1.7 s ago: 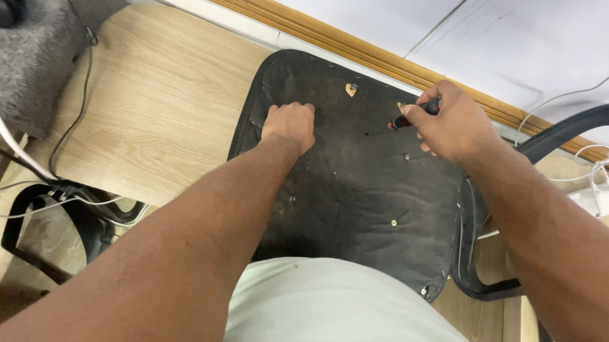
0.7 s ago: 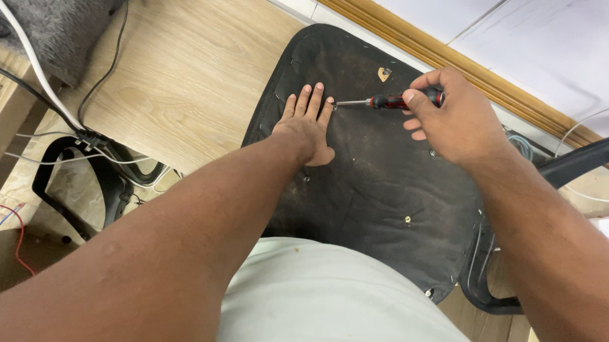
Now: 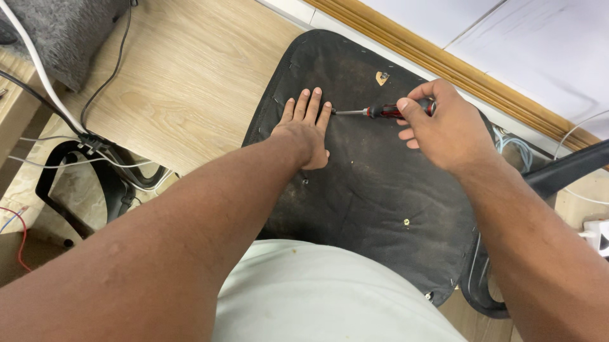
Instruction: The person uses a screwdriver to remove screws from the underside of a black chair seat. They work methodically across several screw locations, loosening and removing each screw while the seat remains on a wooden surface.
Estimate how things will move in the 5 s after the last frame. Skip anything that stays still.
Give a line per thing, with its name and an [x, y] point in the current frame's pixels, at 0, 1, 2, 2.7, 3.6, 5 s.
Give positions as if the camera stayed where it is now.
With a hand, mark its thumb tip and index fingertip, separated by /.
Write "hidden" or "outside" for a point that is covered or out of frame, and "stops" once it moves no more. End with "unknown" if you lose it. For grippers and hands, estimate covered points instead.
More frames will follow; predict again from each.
black and red screwdriver: [384, 111] [381, 108] [375, 111] [368, 105] [367, 102] [365, 93]
left hand: [326, 149]/[327, 103] [310, 147]/[325, 104] [330, 152]/[326, 103] [325, 152]/[323, 104] [327, 139]/[324, 122] [326, 142]/[324, 120]
right hand: [403, 101]/[413, 103] [398, 97]/[411, 96] [385, 92]/[399, 107] [370, 116]/[377, 97] [369, 70]/[391, 93] [374, 93]/[374, 73]

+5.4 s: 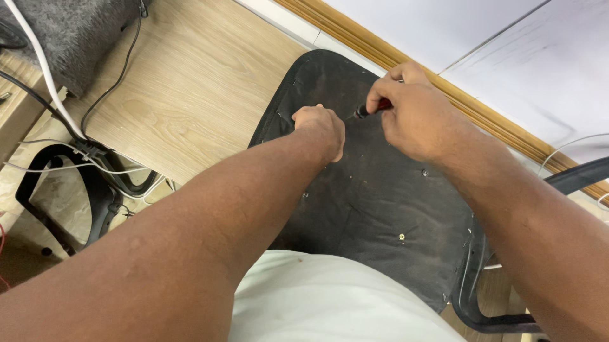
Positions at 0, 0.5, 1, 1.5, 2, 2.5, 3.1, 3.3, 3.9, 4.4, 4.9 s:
black and red screwdriver: [364, 110] [376, 114] [377, 115] [378, 127] [371, 112] [371, 116] [372, 110] [378, 108] [403, 123] [407, 126] [401, 127]
left hand: [327, 150]/[326, 135] [329, 152]/[328, 130] [330, 149]/[327, 132] [327, 139]/[328, 137] [332, 129]/[334, 118] [334, 135]/[335, 127] [334, 136]/[336, 123] [338, 131]/[331, 120] [339, 133]/[339, 125] [342, 133]/[345, 112] [336, 141]/[346, 126]
right hand: [370, 97]/[382, 88] [378, 118]/[375, 104] [379, 120]/[385, 106] [385, 117]/[397, 123] [380, 96]/[397, 96] [374, 119]/[375, 107] [380, 117]/[387, 99] [389, 112]/[399, 99] [415, 125]/[424, 116] [414, 128]/[423, 120] [410, 130]/[419, 121]

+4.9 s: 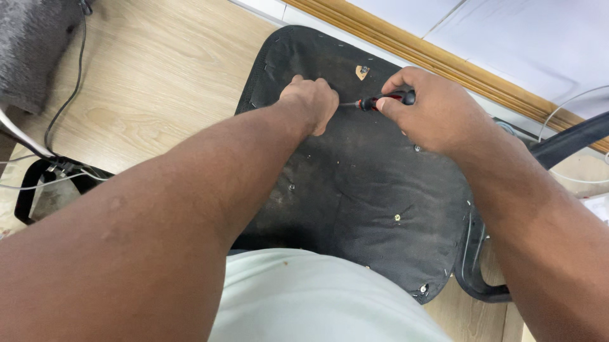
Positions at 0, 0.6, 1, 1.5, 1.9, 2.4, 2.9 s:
black and red screwdriver: [373, 103] [381, 128] [370, 154] stops
left hand: [315, 127]/[323, 111] [323, 116]/[326, 106] [324, 117]/[326, 110] [308, 115]/[311, 106] [309, 108]/[306, 112] [309, 107]/[305, 117] [309, 108]/[310, 125]
right hand: [381, 104]/[390, 95] [395, 137]/[397, 133] [374, 169]/[379, 169] stops

